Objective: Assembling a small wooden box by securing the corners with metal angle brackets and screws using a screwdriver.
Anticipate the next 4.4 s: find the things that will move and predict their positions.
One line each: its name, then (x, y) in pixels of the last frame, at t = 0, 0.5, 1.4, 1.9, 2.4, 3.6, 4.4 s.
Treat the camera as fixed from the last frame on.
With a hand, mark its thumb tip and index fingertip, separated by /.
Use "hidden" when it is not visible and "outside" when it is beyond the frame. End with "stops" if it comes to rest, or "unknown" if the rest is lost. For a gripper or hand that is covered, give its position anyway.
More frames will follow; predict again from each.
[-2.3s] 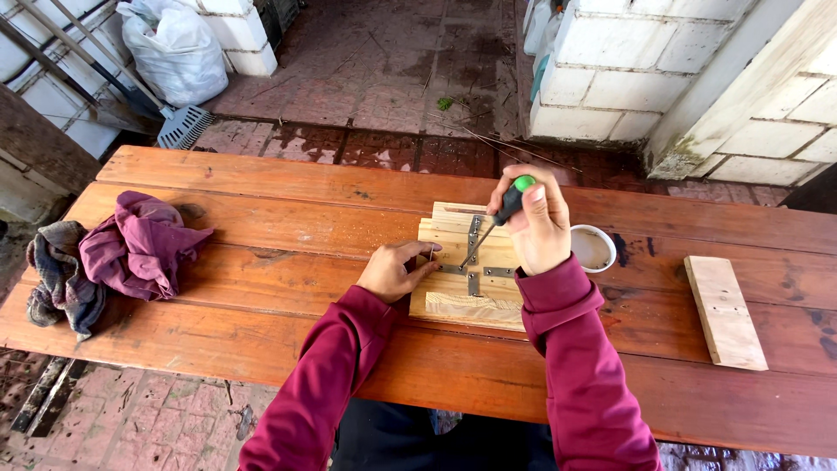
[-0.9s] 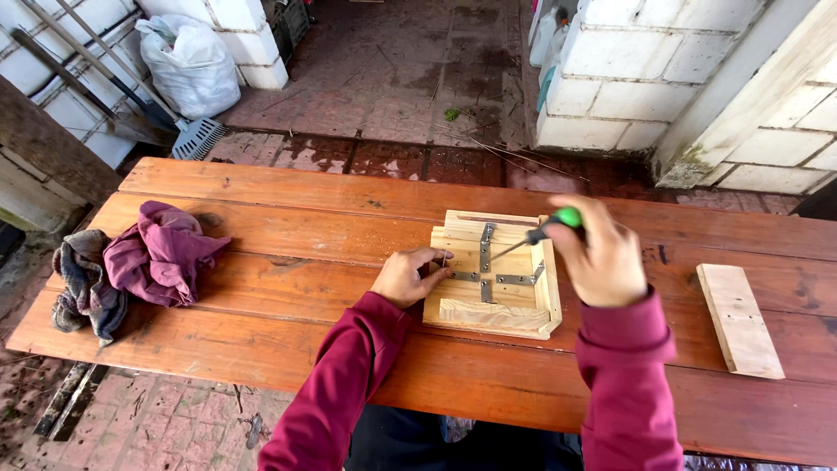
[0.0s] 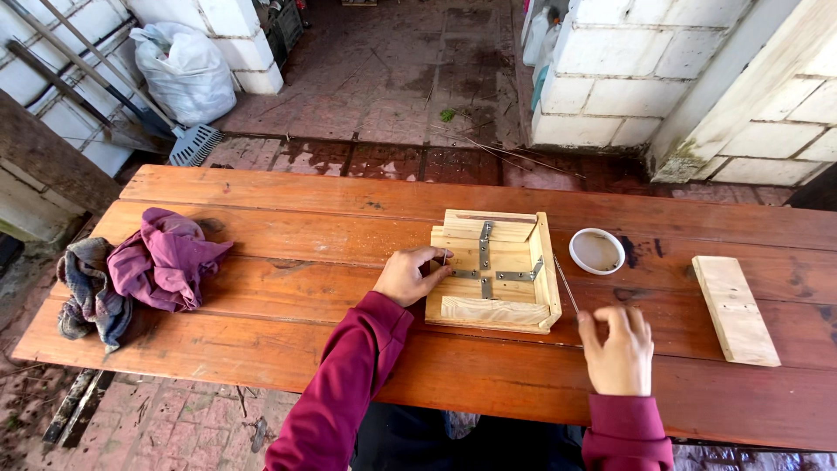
green and black screwdriver: (575, 307) hidden hidden hidden (577, 320) (635, 269) (483, 222)
small screw: (473, 275) hidden hidden (483, 244) hidden hidden hidden
right hand: (582, 318)/(597, 324) (478, 271)/(485, 273) (473, 272)/(470, 272) (491, 250)/(485, 244) (610, 235)/(620, 229) (652, 257)/(702, 243) (485, 204)/(506, 174)

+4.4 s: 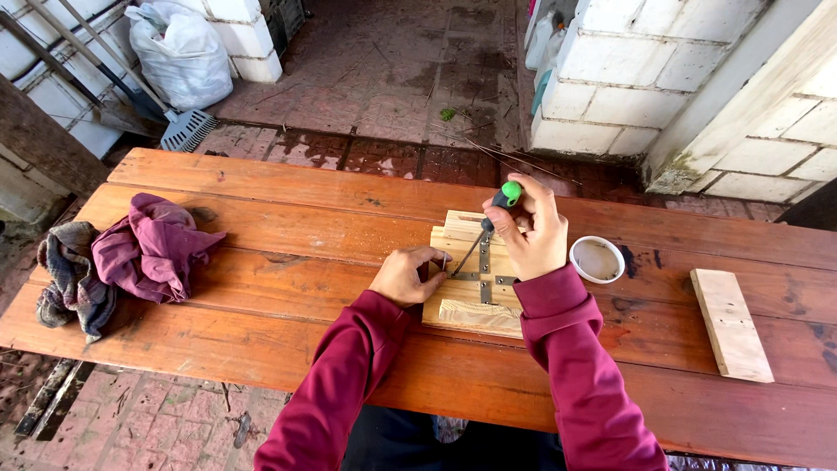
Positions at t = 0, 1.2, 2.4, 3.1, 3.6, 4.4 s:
green and black screwdriver: (487, 226) (478, 225) (467, 222) (469, 223) (472, 218) (472, 210)
right hand: (490, 208)/(513, 177) (490, 196)/(485, 174) (471, 195)/(461, 168) (467, 199)/(461, 176) (479, 193)/(469, 159) (458, 201)/(466, 157)

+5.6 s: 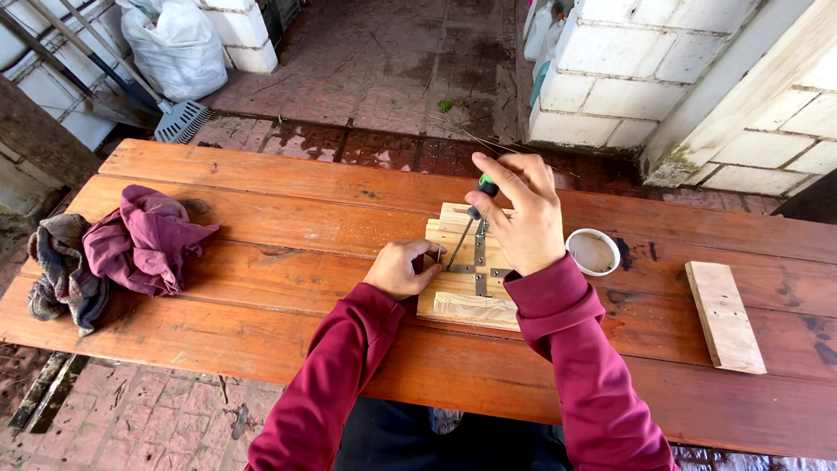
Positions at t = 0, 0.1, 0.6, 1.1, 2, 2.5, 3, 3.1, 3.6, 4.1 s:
green and black screwdriver: (473, 213) (473, 215) (475, 211) (468, 211) (480, 213) (483, 224) (622, 291) (624, 302) (564, 315) (563, 303)
metal angle bracket: (458, 268) (457, 268) (457, 268) (457, 269) (457, 269) (457, 269) (454, 268) (455, 268) (454, 267) (438, 257)
right hand: (470, 194)/(479, 157) (474, 192)/(474, 155) (478, 191)/(468, 155) (468, 194)/(460, 159) (464, 201)/(470, 168) (480, 213)/(482, 159) (635, 328)/(666, 322) (613, 340)/(643, 346) (570, 304)/(587, 305) (444, 263)/(453, 263)

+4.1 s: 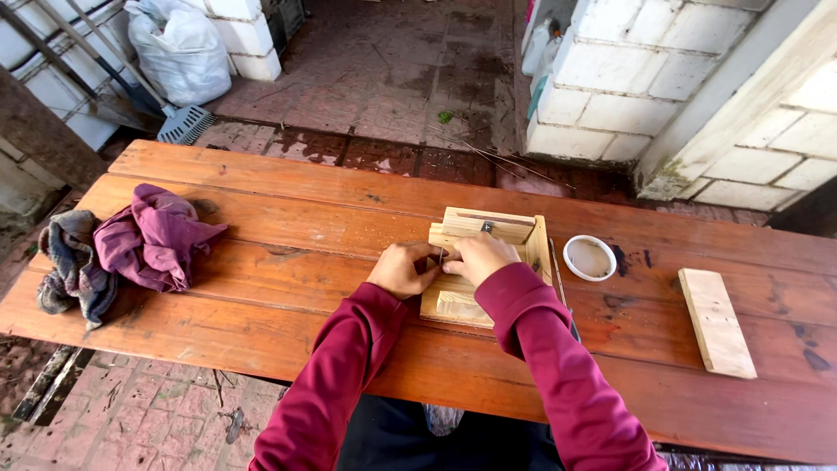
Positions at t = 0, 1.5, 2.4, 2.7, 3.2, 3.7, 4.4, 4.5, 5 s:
metal angle bracket: (442, 260) (445, 261) (444, 262) (442, 261) (424, 250) (408, 270) (420, 306) stops
left hand: (442, 270)/(445, 253) (440, 270)/(445, 255) (440, 269)/(444, 255) (440, 271)/(444, 256) (422, 239)/(423, 236) (409, 275)/(413, 274) (436, 322)/(424, 278) (435, 322)/(424, 278) (432, 311)/(423, 267)
right hand: (448, 266)/(456, 266) (442, 275)/(458, 269) (451, 269)/(458, 269) (456, 261)/(459, 262) (549, 285)/(532, 276) (574, 320)/(560, 298) (533, 333)/(544, 331) (534, 333)/(543, 332) (533, 324)/(541, 326)

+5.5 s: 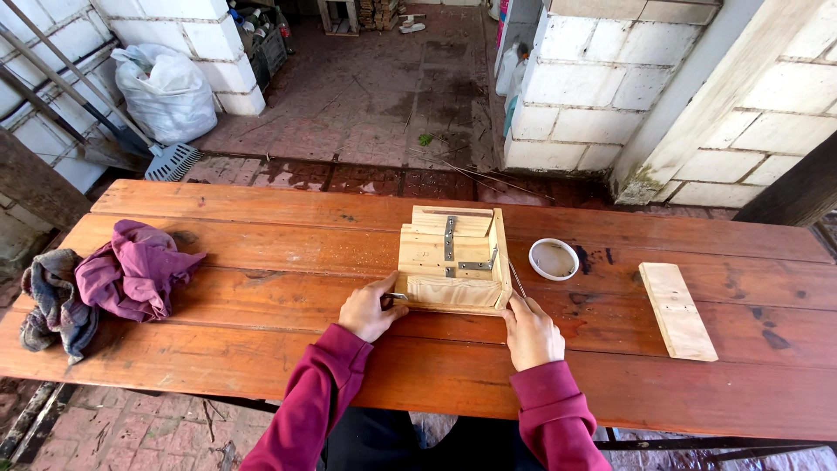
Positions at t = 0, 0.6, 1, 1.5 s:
partly assembled wooden box: (454, 262) (459, 246) stops
metal angle bracket: (395, 297) (402, 276) (403, 273) (413, 299)
left hand: (406, 309)/(397, 275) (413, 288)/(406, 256) (413, 284)/(404, 250) (406, 303)/(413, 296)
right hand: (506, 315)/(509, 295) (507, 299)/(511, 282) (506, 294)/(512, 275) (482, 338)/(471, 321)

